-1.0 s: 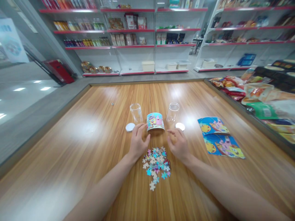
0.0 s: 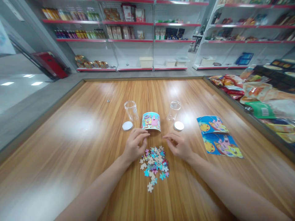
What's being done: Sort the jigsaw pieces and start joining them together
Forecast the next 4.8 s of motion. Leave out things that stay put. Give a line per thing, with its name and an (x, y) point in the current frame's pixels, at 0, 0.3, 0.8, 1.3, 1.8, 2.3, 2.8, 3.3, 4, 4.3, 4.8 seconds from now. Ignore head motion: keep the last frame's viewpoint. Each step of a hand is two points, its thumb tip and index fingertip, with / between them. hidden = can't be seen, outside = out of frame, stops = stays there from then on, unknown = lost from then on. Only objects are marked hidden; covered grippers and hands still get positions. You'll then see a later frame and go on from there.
pile of small jigsaw pieces: (155, 163) (156, 166) (155, 175) stops
left hand: (145, 138)/(150, 135) (156, 159)/(157, 152) (149, 166)/(153, 159) (152, 153)/(154, 150) (151, 161)/(155, 157) (152, 159)/(153, 158) (150, 161)/(153, 159) (148, 161)/(153, 159) (151, 151)/(150, 153) (146, 149)/(144, 151) (143, 159)/(147, 156)
right hand: (168, 139)/(164, 138) (161, 152)/(158, 150) (162, 164)/(159, 165) (163, 146)/(160, 148) (162, 154)/(157, 153) (157, 159)/(158, 158) (160, 158)/(158, 157) (163, 175)/(164, 169) (158, 149)/(160, 150) (160, 145)/(158, 144) (163, 155)/(158, 153)

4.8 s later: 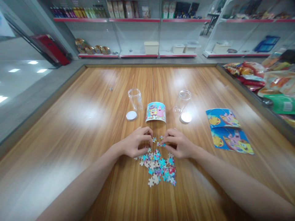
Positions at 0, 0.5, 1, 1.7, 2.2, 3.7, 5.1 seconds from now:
left hand: (147, 150)/(151, 147) (149, 148)/(152, 147) (142, 179)/(151, 154) (152, 167)/(153, 166) (152, 167)/(152, 166) (148, 161)/(151, 159) (140, 149)/(138, 154)
right hand: (167, 147)/(162, 145) (167, 155)/(162, 154) (173, 184)/(163, 163) (163, 172)/(159, 168) (164, 172)/(160, 169) (170, 152)/(171, 155) (176, 157)/(168, 159)

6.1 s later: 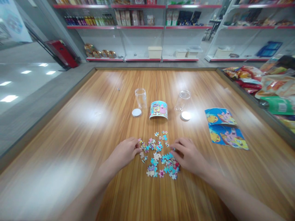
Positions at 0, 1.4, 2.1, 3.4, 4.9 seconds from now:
left hand: (140, 149)/(138, 151) (140, 148)/(140, 150) (141, 158)/(139, 155) (153, 158)/(157, 154) (151, 171)/(151, 168)
right hand: (174, 151)/(171, 149) (166, 173)/(158, 164) (170, 159)/(164, 150) (167, 171)/(165, 169) (169, 168)/(163, 164)

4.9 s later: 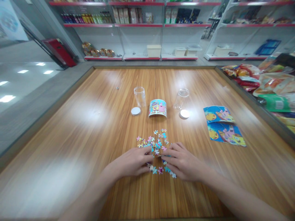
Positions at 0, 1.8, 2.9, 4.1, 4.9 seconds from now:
right hand: (168, 165)/(162, 161) (174, 172)/(175, 170) (175, 151)/(174, 152) (175, 153)/(176, 152) (176, 146)/(170, 142)

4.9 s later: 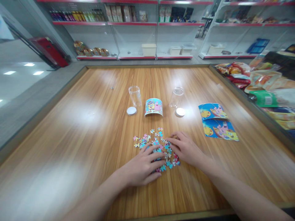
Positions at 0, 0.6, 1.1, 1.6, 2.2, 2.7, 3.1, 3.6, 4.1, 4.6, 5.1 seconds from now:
left hand: (160, 173)/(168, 165) (160, 172)/(167, 162) (158, 170)/(164, 158) (157, 168)/(164, 158) (159, 166)/(162, 161) stops
right hand: (173, 144)/(167, 140) (174, 139)/(174, 142) (170, 154)/(170, 156) (168, 155)/(167, 154) (167, 155)/(167, 152) (169, 149)/(170, 150) (166, 154)/(166, 153) (169, 149)/(170, 151) (171, 162)/(166, 160) (171, 162)/(170, 163) (170, 163)/(169, 162)

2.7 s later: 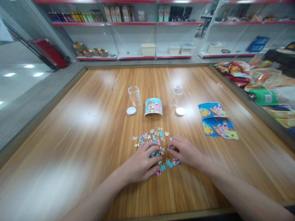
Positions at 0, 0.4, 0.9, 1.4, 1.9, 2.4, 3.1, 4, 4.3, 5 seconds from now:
left hand: (159, 166)/(163, 161) (159, 166)/(163, 160) (159, 166)/(163, 161) (159, 166)/(163, 161) (158, 165)/(162, 162) (159, 166)/(163, 161) (159, 166)/(163, 160) (158, 165)/(164, 159) (156, 162)/(162, 154) (152, 153)/(157, 146)
right hand: (169, 149)/(170, 150) (167, 154)/(166, 153) (169, 149)/(170, 151) (171, 161)/(166, 160) (171, 162)/(170, 162) (170, 163)/(169, 162) (170, 162)/(169, 159) (170, 146)/(165, 137) (170, 145)/(169, 144) (168, 149)/(165, 149)

